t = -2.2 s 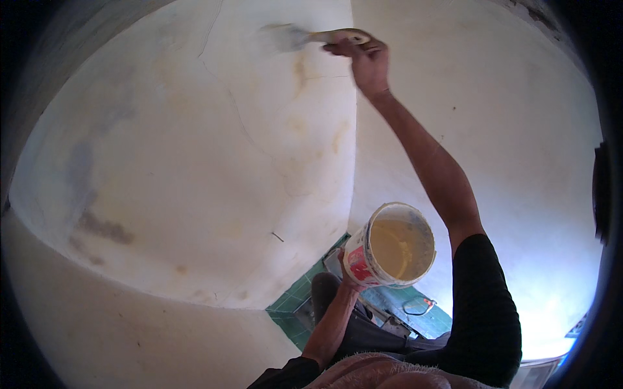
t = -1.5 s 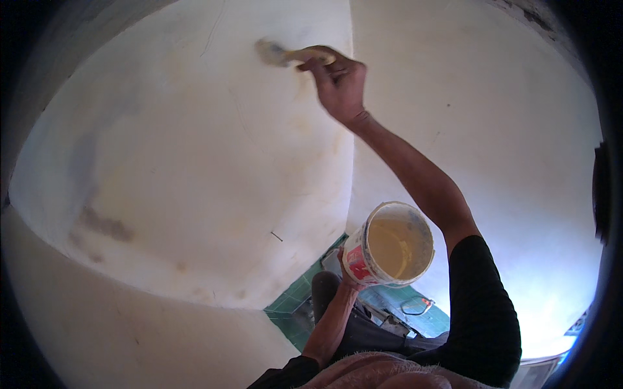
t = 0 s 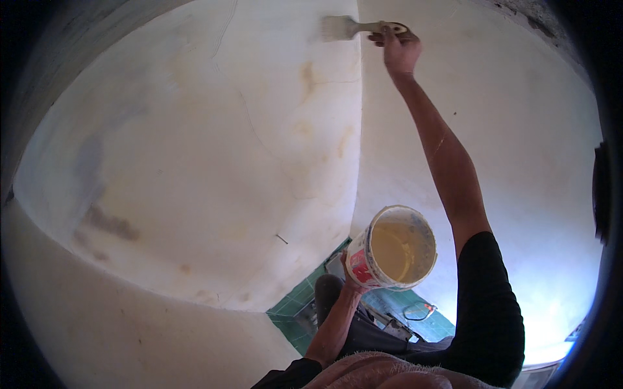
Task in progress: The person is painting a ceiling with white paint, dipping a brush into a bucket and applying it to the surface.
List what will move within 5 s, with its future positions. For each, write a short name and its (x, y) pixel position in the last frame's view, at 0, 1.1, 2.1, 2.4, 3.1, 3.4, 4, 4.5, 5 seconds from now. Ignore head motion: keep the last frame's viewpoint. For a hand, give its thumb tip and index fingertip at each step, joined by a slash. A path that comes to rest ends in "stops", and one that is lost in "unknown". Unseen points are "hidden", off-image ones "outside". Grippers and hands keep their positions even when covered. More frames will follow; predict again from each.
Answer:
paintbrush with yellowish handle: (362, 27) (436, 266) (424, 279) (443, 259) (434, 250) (449, 241) (438, 242) (438, 260) (400, 73)
white paint bucket with red label: (392, 249) hidden hidden (406, 274) (408, 265) (404, 259) (404, 262) (398, 258) (393, 247)
right hand: (380, 23)/(376, 26) (453, 278)/(451, 266) (443, 275)/(437, 274) (451, 273)/(452, 259) (452, 259)/(449, 250) (469, 254)/(467, 246) (464, 246)/(457, 238) (463, 255)/(458, 252) (435, 84)/(427, 80)

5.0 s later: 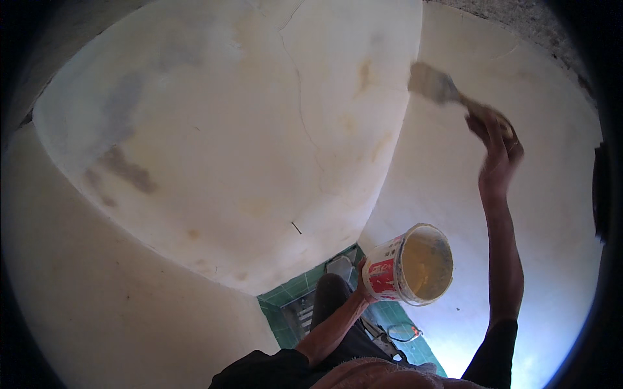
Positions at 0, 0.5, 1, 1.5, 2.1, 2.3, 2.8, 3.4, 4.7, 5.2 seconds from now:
paintbrush with yellowish handle: (461, 99) outside (202, 22) (400, 10) (258, 28) (366, 26) (206, 71) (354, 59) (209, 34) (467, 110)
white paint bucket with red label: (408, 266) (408, 267) (390, 275) (405, 271) (390, 277) (402, 272) (384, 279) (397, 274) (385, 280) (403, 272)
right hand: (492, 118)/(484, 112) (365, 0)/outside (235, 21)/(231, 22) (413, 11)/(407, 15) (285, 26)/(281, 28) (383, 25)/(381, 30) (232, 72)/(230, 66) (361, 65)/(361, 60) (235, 38)/(239, 38) (499, 128)/(492, 120)

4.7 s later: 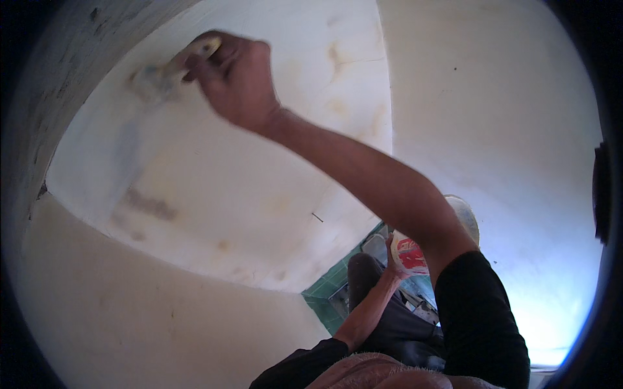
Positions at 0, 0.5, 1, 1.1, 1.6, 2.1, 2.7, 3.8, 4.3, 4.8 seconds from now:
paintbrush with yellowish handle: (173, 66) (456, 60) (463, 254) (459, 255) (476, 259) (478, 259) (477, 256) (470, 251) (477, 251) (484, 242)
white paint bucket with red label: (419, 251) (435, 239) (433, 247) (433, 253) (449, 257) (455, 256) (440, 262) (440, 257) (445, 253) (445, 247)
left hand: (390, 234)/(418, 228) (390, 230)/(422, 221) (399, 231)/(423, 227) (401, 235)/(424, 232) (411, 242)/(428, 240) (406, 231)/(434, 228) (405, 233)/(439, 235) (392, 241)/(422, 234) (397, 241)/(426, 234) (398, 234)/(428, 226)
right hand: (198, 62)/(203, 60) (493, 71)/(484, 64) (470, 266)/(474, 258) (462, 266)/(466, 260) (489, 268)/(492, 260) (492, 267)/(491, 263) (475, 275)/(485, 262) (497, 252)/(486, 253) (504, 248)/(488, 250) (503, 243)/(494, 239)

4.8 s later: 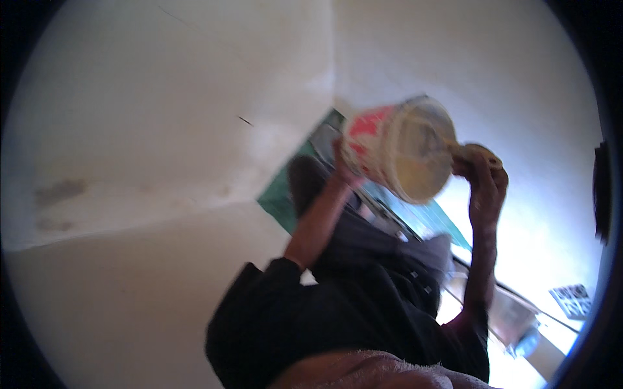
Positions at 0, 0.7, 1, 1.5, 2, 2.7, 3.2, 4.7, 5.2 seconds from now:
paintbrush with yellowish handle: (452, 149) (443, 169) (449, 144) (448, 170) (457, 141) (468, 137) outside outside outside
white paint bucket with red label: (399, 148) (394, 149) (387, 154) (398, 156) (397, 155) (393, 151) (385, 158) (381, 165) (387, 165)
left hand: (338, 132)/(375, 122) (333, 131)/(366, 123) (325, 131)/(367, 121) (331, 145)/(366, 131) (335, 145)/(370, 133) (331, 148)/(368, 135) (320, 161)/(357, 143) (319, 164)/(353, 149) (325, 162)/(360, 148)
right hand: (478, 156)/(465, 148) (472, 171)/(461, 165) (467, 154)/(462, 145) (477, 172)/(469, 163) (484, 160)/(479, 148) (506, 144)/(486, 135) outside outside outside

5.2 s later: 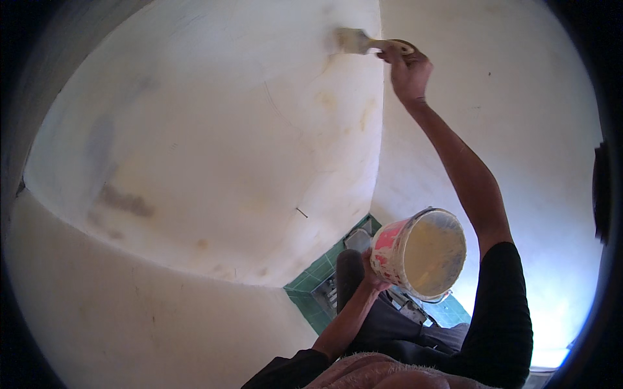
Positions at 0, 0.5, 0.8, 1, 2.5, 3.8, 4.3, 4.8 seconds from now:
paintbrush with yellowish handle: (374, 44) (237, 113) (360, 43) (409, 34) (399, 33) (490, 259) (429, 264) (437, 273)
right hand: (384, 44)/(379, 43) (265, 111)/(258, 104) (377, 44)/(371, 44) (415, 34)/(414, 34) (402, 36)/(403, 34) (517, 265)/(514, 254) (436, 281)/(429, 271) (442, 283)/(442, 272)

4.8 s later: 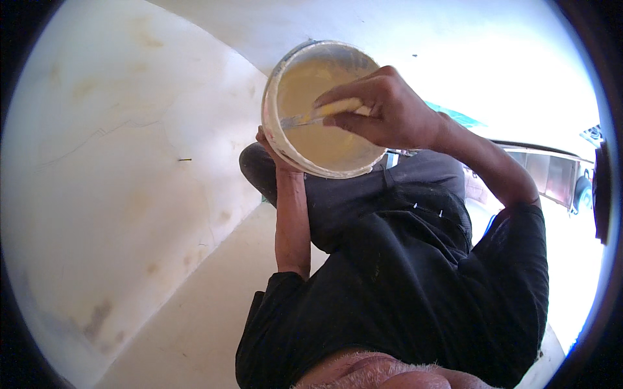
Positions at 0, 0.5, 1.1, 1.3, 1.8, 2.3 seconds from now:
paintbrush with yellowish handle: (315, 115) (368, 78) (354, 120) (361, 104) (363, 61) (350, 98)
white paint bucket with red label: hidden (325, 107) (320, 105) (325, 103) (320, 104) (314, 101)
right hand: (335, 122)/(323, 108) (389, 75)/(383, 70) (390, 101)/(380, 90) (391, 79)/(374, 75) (413, 75)/(405, 55) (393, 72)/(376, 65)

